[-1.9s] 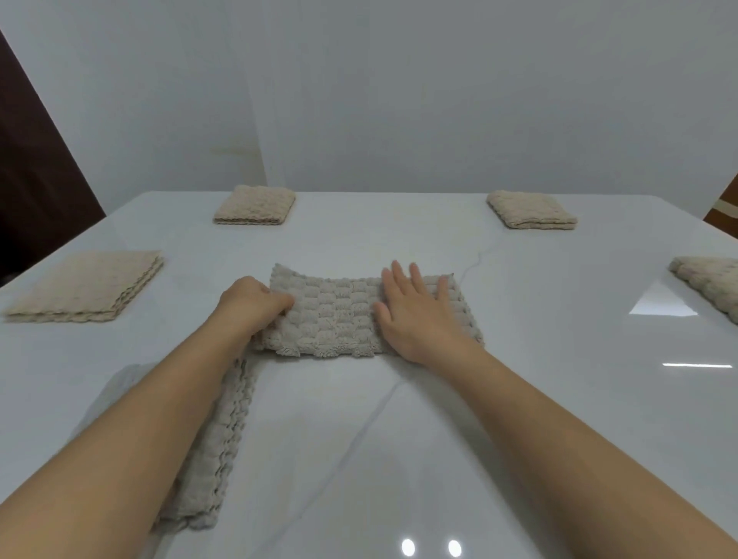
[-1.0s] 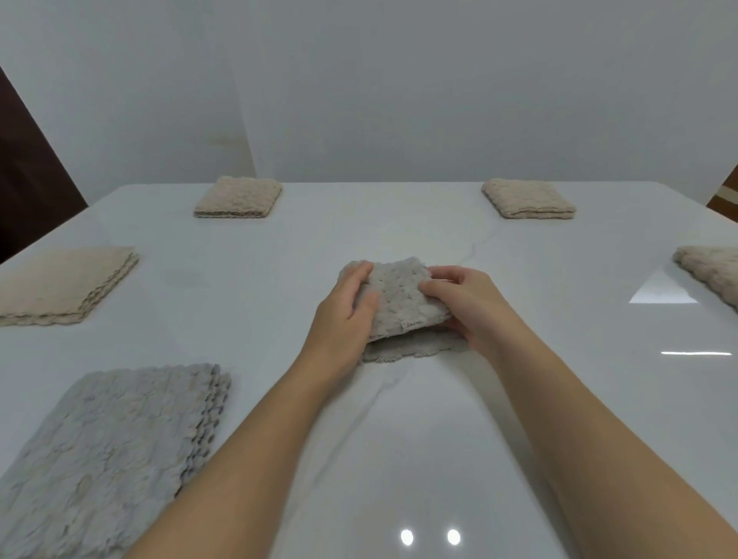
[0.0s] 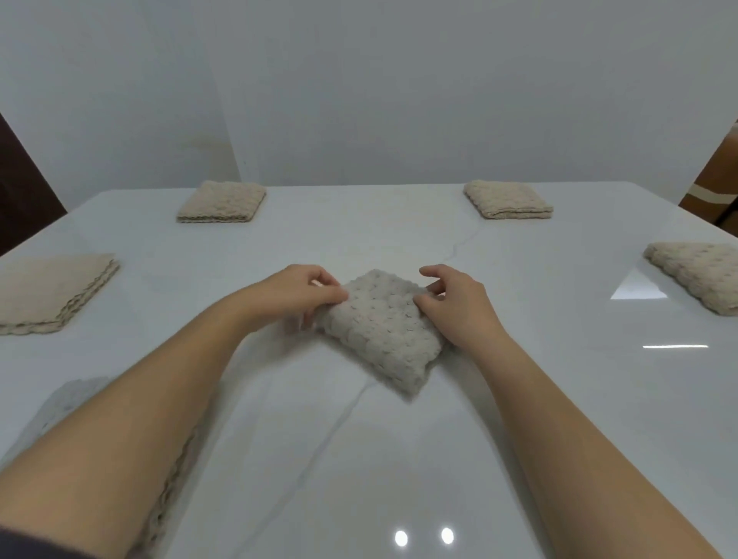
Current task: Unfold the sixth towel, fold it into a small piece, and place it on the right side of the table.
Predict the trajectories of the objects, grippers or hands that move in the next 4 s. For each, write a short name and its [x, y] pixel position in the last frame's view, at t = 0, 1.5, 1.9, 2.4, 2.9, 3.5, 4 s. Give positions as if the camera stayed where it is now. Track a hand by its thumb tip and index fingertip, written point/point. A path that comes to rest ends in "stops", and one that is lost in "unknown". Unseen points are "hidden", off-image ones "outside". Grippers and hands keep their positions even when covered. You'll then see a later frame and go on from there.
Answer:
gray waffle-textured towel: [384, 327] [353, 340] [340, 400] [339, 462] [344, 357] [355, 360] [357, 359]
left hand: [349, 294]/[343, 297] [317, 352]/[300, 330] [301, 462]/[308, 433] [278, 536]/[330, 459] [303, 316]/[292, 356] [357, 314]/[363, 280] [379, 316]/[368, 285]
right hand: [419, 290]/[418, 266] [377, 300]/[378, 285] [360, 428]/[342, 388] outside/[348, 463] [384, 319]/[391, 356] [374, 326]/[397, 346] [397, 360]/[408, 378]

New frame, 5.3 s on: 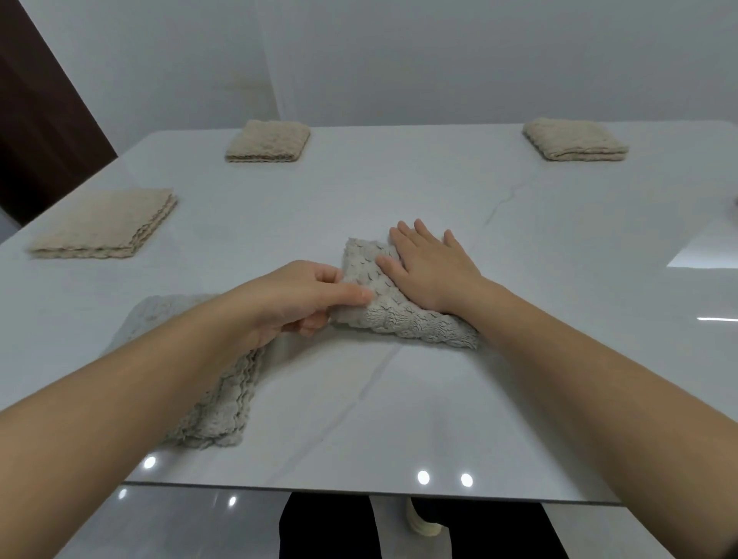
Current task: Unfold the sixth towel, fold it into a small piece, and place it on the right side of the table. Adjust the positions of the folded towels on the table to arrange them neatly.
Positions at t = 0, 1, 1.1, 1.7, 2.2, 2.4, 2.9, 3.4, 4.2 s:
gray waffle-textured towel: [404, 294] [402, 297] [397, 295] [467, 364] [528, 376] [548, 375] [604, 376] stops
left hand: [375, 296]/[345, 298] [377, 296]/[373, 252] [376, 285]/[375, 242] [447, 368]/[426, 302] [519, 394]/[496, 315] [542, 393]/[514, 316] [492, 377]/[469, 294] [202, 320]/[211, 281] [209, 339]/[214, 299]
right hand: [380, 255]/[393, 226] [396, 274]/[406, 237] [391, 273]/[402, 236] [467, 349]/[442, 293] [544, 363]/[508, 300] [570, 363]/[528, 300] [562, 351]/[532, 283] [255, 338]/[257, 282] [219, 341]/[239, 307]

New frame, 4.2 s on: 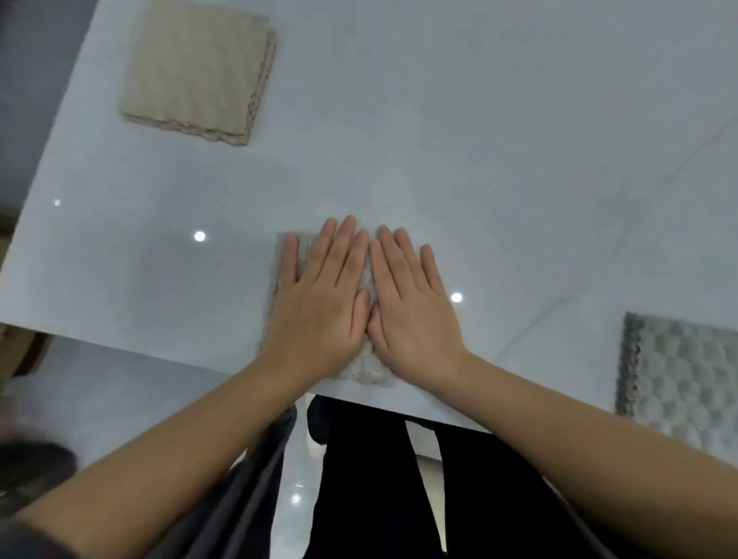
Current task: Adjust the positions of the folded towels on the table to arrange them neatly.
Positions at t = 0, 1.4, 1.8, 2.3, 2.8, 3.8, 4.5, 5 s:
left hand: [360, 286]/[355, 234] [320, 303]/[327, 248] [321, 290]/[342, 237] [319, 292]/[331, 238] [367, 263]/[410, 238] [325, 315]/[338, 254] [484, 314]/[500, 242] [543, 333]/[552, 271]
right hand: [371, 292]/[378, 244] [352, 292]/[374, 250] [355, 307]/[375, 262] [355, 307]/[375, 256] [305, 363]/[268, 345] [355, 332]/[366, 281] [524, 310]/[520, 261] [616, 299]/[587, 269]

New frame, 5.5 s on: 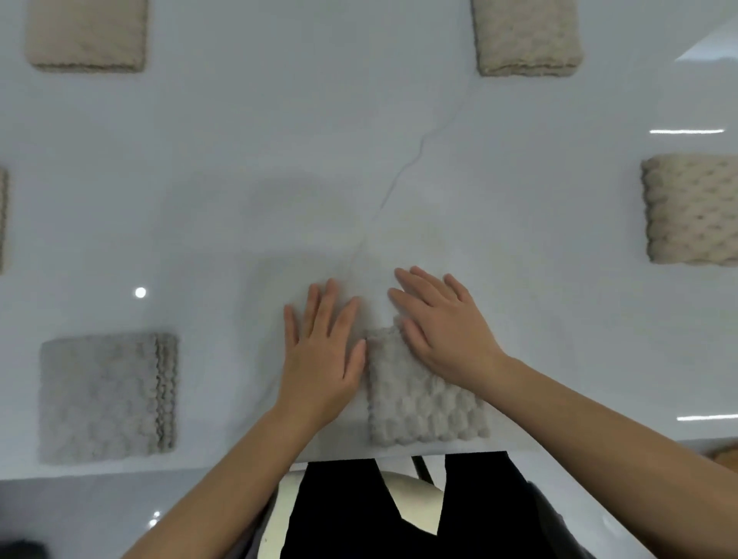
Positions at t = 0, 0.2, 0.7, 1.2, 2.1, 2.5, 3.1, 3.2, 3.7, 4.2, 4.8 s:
gray waffle-textured towel: [424, 385] [424, 385] [424, 385] [495, 374] [535, 363] [531, 361] [540, 367] stops
left hand: [360, 338]/[353, 298] [359, 331]/[354, 296] [356, 329]/[350, 291] [467, 361]/[449, 316] [524, 368]/[515, 321] [528, 367]/[515, 320] [553, 430]/[593, 411] [566, 430]/[609, 416] [561, 408]/[599, 391] [546, 379]/[535, 327] [583, 367]/[559, 319]
right hand: [405, 315]/[394, 295] [436, 321]/[416, 299] [457, 334]/[440, 298] [519, 372]/[519, 323] [562, 368]/[566, 320] [560, 365]/[558, 321] [561, 335]/[531, 301] [543, 338]/[506, 313] [531, 345]/[489, 330] [557, 375]/[549, 328] [605, 349]/[578, 307]

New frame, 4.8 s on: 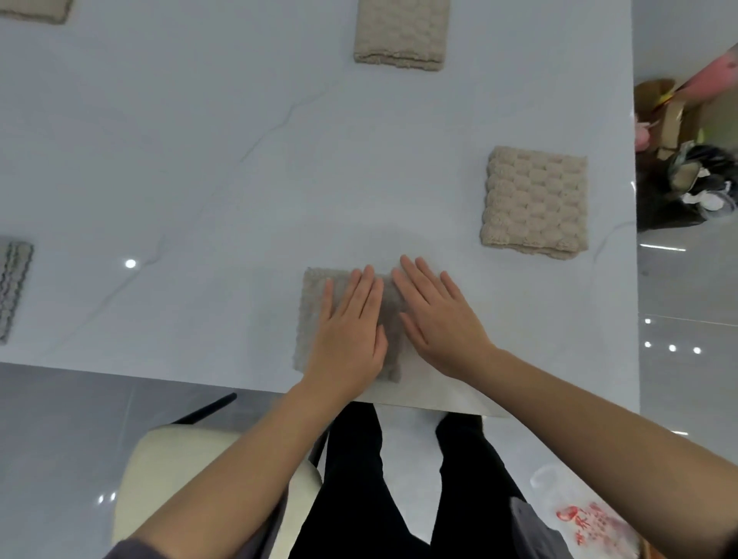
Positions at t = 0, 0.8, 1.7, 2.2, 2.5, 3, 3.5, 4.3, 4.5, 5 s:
beige waffle-textured towel: [535, 202] [535, 202] [530, 204] [533, 198] [538, 198] [562, 173] [554, 176] [562, 174] stops
left hand: [377, 322]/[373, 279] [543, 324]/[513, 286] [552, 230]/[504, 221] [549, 214]/[509, 214] [554, 213]/[511, 216] [574, 187]/[530, 187] [564, 185]/[523, 189] [543, 145]/[520, 122] [544, 151]/[524, 126] [576, 186]/[528, 187]
right hand: [404, 310]/[399, 273] [607, 280]/[576, 272] [544, 179]/[508, 160] [541, 168]/[503, 161] [551, 171]/[507, 165] [570, 149]/[527, 143] [562, 161]/[521, 155] [602, 192]/[602, 219] [590, 190]/[587, 216] [569, 162]/[524, 149]

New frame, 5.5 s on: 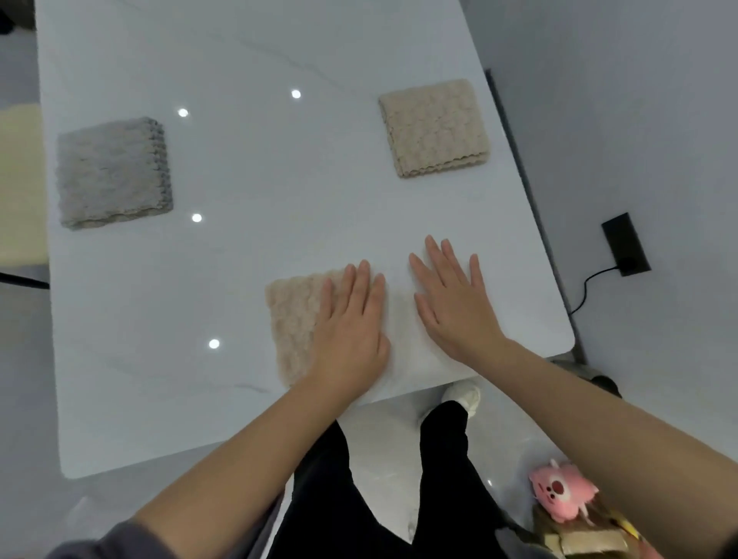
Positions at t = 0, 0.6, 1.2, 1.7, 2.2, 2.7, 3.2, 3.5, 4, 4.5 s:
left hand: [375, 326]/[374, 273] [489, 281]/[470, 237] [478, 218]/[454, 190] [472, 171]/[442, 169] [457, 129]/[419, 156] [450, 143]/[417, 166] [447, 141]/[413, 162] [424, 128]/[387, 141] [413, 109]/[385, 97] [414, 107]/[384, 93]
right hand: [419, 290]/[415, 252] [518, 254]/[497, 226] [510, 114]/[496, 124] [447, 88]/[412, 88] [437, 92]/[401, 97] [437, 119]/[400, 127] [434, 120]/[400, 128] [462, 110]/[431, 122] [472, 124]/[473, 151] [476, 121]/[479, 147]

